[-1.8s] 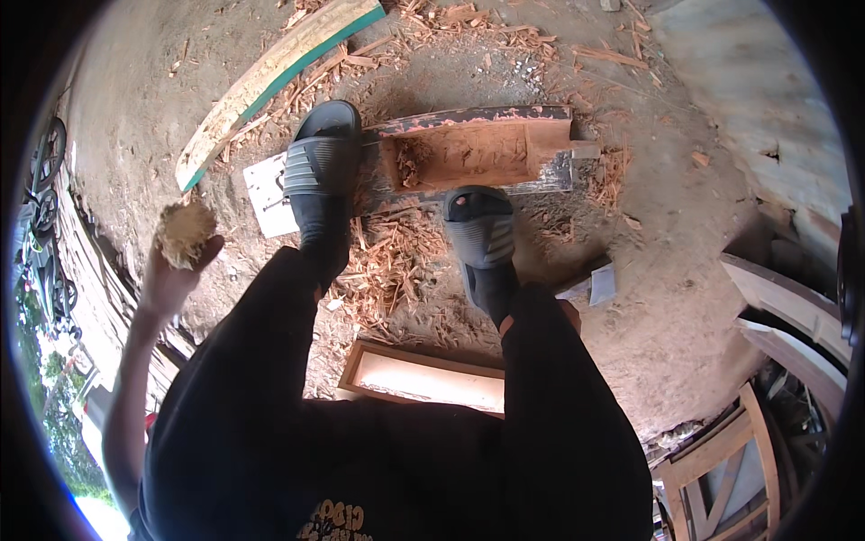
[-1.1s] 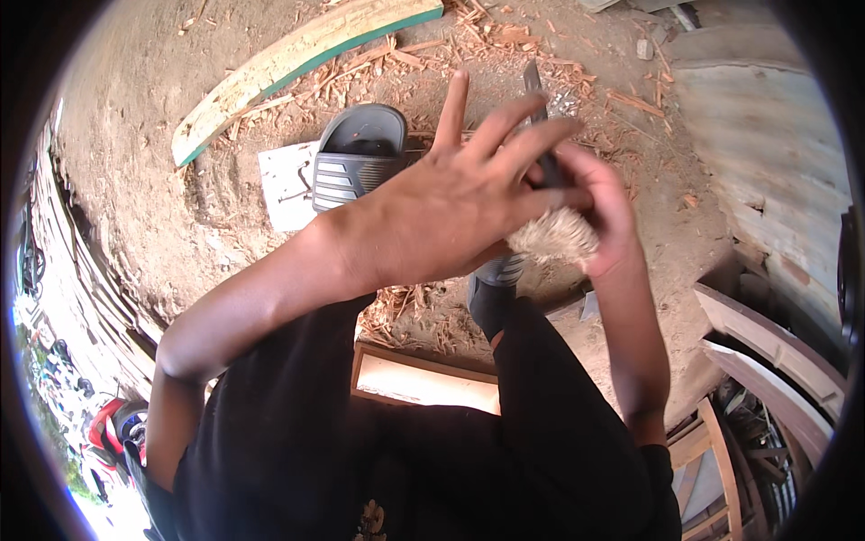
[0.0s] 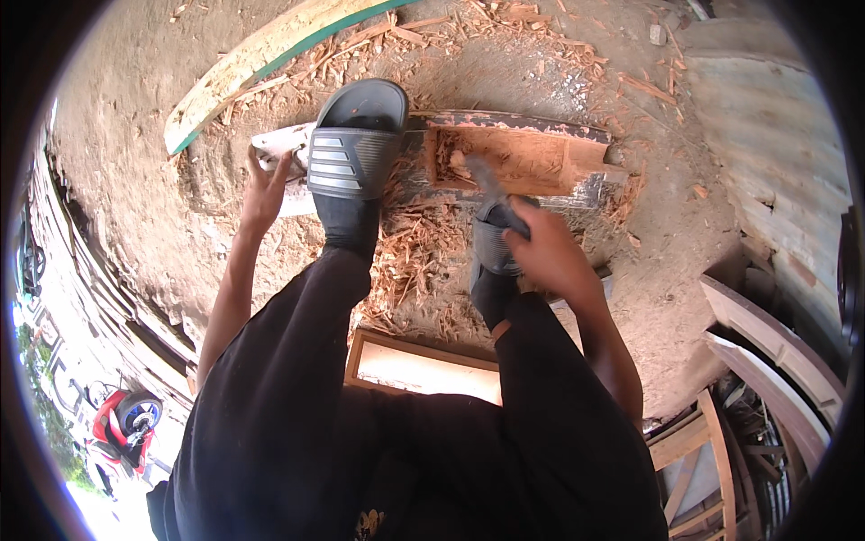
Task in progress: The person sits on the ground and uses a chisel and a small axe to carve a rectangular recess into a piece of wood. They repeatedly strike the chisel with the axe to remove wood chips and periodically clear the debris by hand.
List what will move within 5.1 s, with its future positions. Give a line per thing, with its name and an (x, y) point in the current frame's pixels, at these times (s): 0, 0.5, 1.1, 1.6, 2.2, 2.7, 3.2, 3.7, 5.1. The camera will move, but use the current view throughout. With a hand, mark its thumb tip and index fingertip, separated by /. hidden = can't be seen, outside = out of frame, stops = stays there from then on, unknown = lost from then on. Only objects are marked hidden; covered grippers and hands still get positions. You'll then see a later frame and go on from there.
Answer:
chisel with frayed wooden handle: (501, 207) (489, 196) (483, 193) (492, 191) (536, 178) (533, 134) (529, 117) (513, 111) (552, 180)
small axe with wooden handle: (566, 299) (566, 299) (566, 299) (566, 299) (566, 299) (566, 299) (562, 297) (583, 295) (589, 299)
left hand: (290, 158)/(253, 148) (290, 154)/(255, 146) (285, 154)/(258, 147) (283, 156)/(265, 153) (525, 174)/(568, 129) (564, 145)/(551, 136) (556, 131)/(559, 96) (564, 97)/(552, 101) (588, 209)/(587, 184)
right hand: (512, 237)/(516, 204) (513, 221)/(511, 215) (505, 221)/(503, 204) (497, 208)/(504, 206) (566, 164)/(526, 160) (611, 186)/(575, 178) (535, 289)/(558, 302) (564, 295)/(555, 295) (594, 295)/(586, 308)

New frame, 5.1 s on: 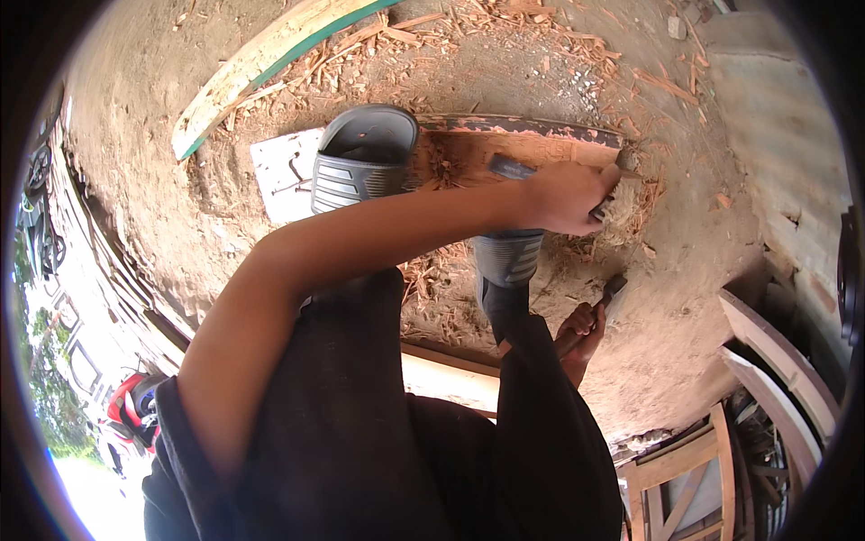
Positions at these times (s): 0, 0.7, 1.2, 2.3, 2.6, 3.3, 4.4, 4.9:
chisel with frayed wooden handle: (557, 187) (551, 166) (549, 169) (544, 162) (554, 156) (547, 157) stops
small axe with wooden handle: (596, 312) (601, 312) (660, 301) (626, 253) (655, 258) (633, 248) (650, 256) (659, 254)
left hand: (594, 219)/(595, 192) (594, 200)/(593, 177) (583, 212)/(589, 192) (587, 193)/(591, 174) (597, 183)/(596, 165) (590, 190)/(589, 170) (587, 182)/(589, 165) (586, 183)/(587, 164)
right hand: (604, 306)/(594, 319) (611, 304)/(601, 309) (668, 287)/(646, 285) (625, 257)/(611, 267) (659, 239)/(638, 245) (640, 249)/(620, 261) (659, 247)/(639, 255) (665, 247)/(647, 254)

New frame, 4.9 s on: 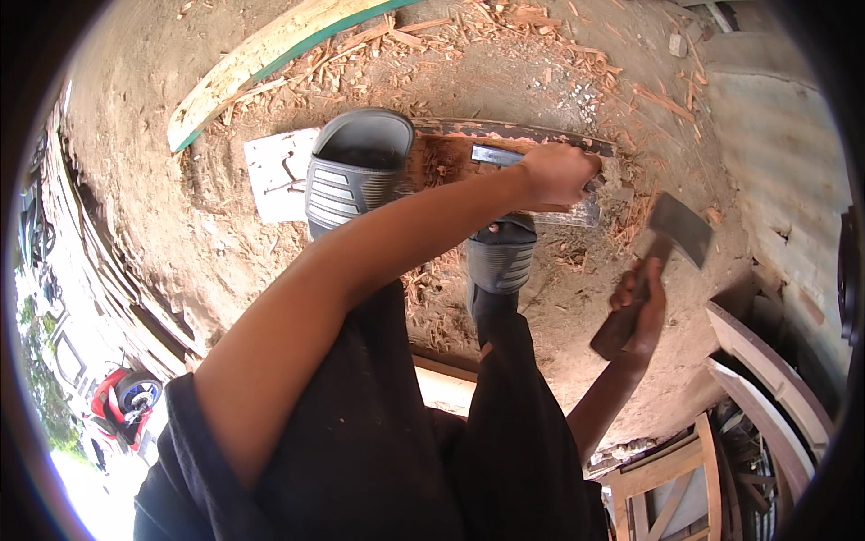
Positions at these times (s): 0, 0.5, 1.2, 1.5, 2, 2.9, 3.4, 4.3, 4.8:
chisel with frayed wooden handle: (542, 165) (540, 166) (544, 154) (551, 162) (539, 161) (530, 163) (534, 162) (524, 162) (524, 161)
small axe with wooden handle: (653, 265) (611, 252) (596, 254) (593, 257) (650, 283) (593, 242) (664, 262) (599, 244) (594, 243)
left hand: (581, 194)/(582, 175) (576, 193)/(578, 170) (543, 174)/(574, 152) (551, 151)/(559, 117) (551, 126)/(535, 128) (553, 130)/(538, 136) (555, 133)/(538, 139) (551, 124)/(537, 135) (551, 125)/(537, 136)
right hand: (657, 258)/(639, 265) (603, 255)/(596, 256) (595, 261)/(584, 240) (590, 260)/(578, 249) (646, 278)/(638, 274) (573, 256)/(582, 249) (642, 248)/(642, 249) (576, 263)/(581, 258) (596, 253)/(596, 254)

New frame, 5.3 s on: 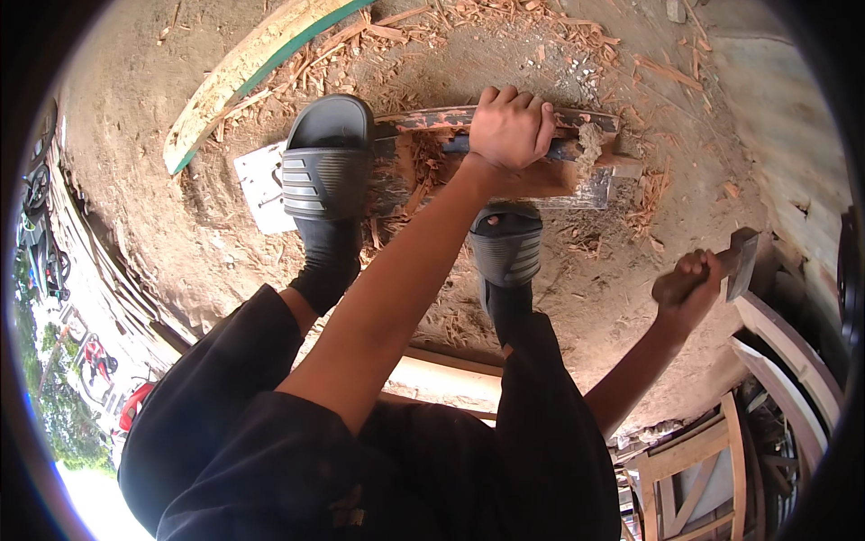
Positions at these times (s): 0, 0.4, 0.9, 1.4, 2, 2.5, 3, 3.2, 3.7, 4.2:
chisel with frayed wooden handle: (520, 146) (515, 145) (506, 147) (509, 145) (502, 148) (501, 141) (447, 120) (362, 121) (535, 157) (538, 157)
small axe with wooden handle: (711, 269) (606, 232) (584, 221) (710, 260) (570, 238) (618, 261) (593, 249) (595, 259) (594, 258) (632, 290)
left hand: (543, 105)/(531, 118) (542, 107)/(530, 117) (539, 105)/(526, 116) (539, 107)/(525, 116) (553, 142)/(553, 134) (579, 171)/(534, 125) (481, 110)/(486, 108) (317, 97)/(366, 94) (567, 175)/(555, 160) (606, 186)/(592, 149)
right hand: (695, 247)/(692, 249) (586, 253)/(594, 243) (572, 242)/(579, 239) (695, 241)/(686, 247) (540, 268)/(549, 248) (589, 272)/(593, 272) (565, 269)/(570, 268) (570, 271)/(572, 272) (571, 272)/(572, 271) (619, 293)/(619, 285)

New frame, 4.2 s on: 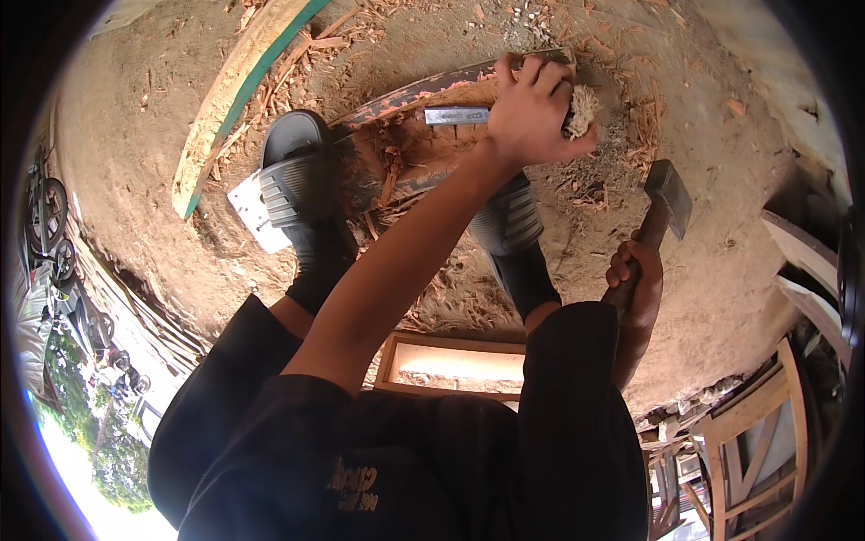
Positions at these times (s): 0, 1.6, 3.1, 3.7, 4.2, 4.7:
chisel with frayed wooden handle: (508, 115) (504, 105) (497, 102) (486, 102) (482, 106) (482, 89)
small axe with wooden handle: (647, 237) (643, 174) (659, 169) (643, 163) (611, 168) (606, 172)
left hand: (589, 127)/(562, 91) (579, 127)/(552, 81) (538, 78)/(541, 53) (532, 80)/(535, 52) (545, 98)/(540, 62) (518, 102)/(504, 58)
right hand: (633, 242)/(633, 234) (607, 195)/(611, 186) (629, 176)/(629, 179) (606, 177)/(611, 178) (584, 191)/(590, 189) (581, 186)/(584, 187)

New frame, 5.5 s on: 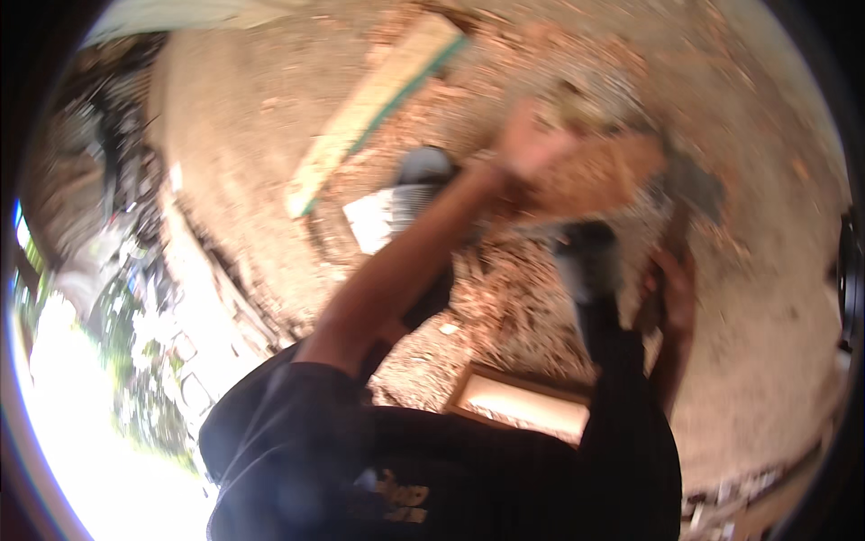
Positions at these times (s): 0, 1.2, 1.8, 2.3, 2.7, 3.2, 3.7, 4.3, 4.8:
chisel with frayed wooden handle: (547, 124) (317, 295) (325, 282) (332, 280) (337, 280) (331, 245) (336, 231) (370, 494) (468, 358)
small axe with wooden handle: (676, 237) (650, 243) (650, 243) (650, 243) (650, 243) (650, 243) (650, 243) (695, 272) hidden
left hand: (568, 128)/(556, 120) (332, 256)/(340, 261) (341, 248)/(346, 263) (344, 250)/(350, 265) (347, 246)/(356, 262) (301, 205)/(337, 207) (329, 159)/(344, 183) (463, 409)/(484, 330) (482, 323)/(495, 294)
right hand: (656, 246)/(657, 254) (514, 167)/(515, 173) (517, 164)/(518, 174) (502, 182)/(513, 169) (490, 197)/(499, 181) (562, 151)/(553, 141) (653, 241)/(680, 241) (696, 295)/(707, 291) (743, 341)/(753, 326)

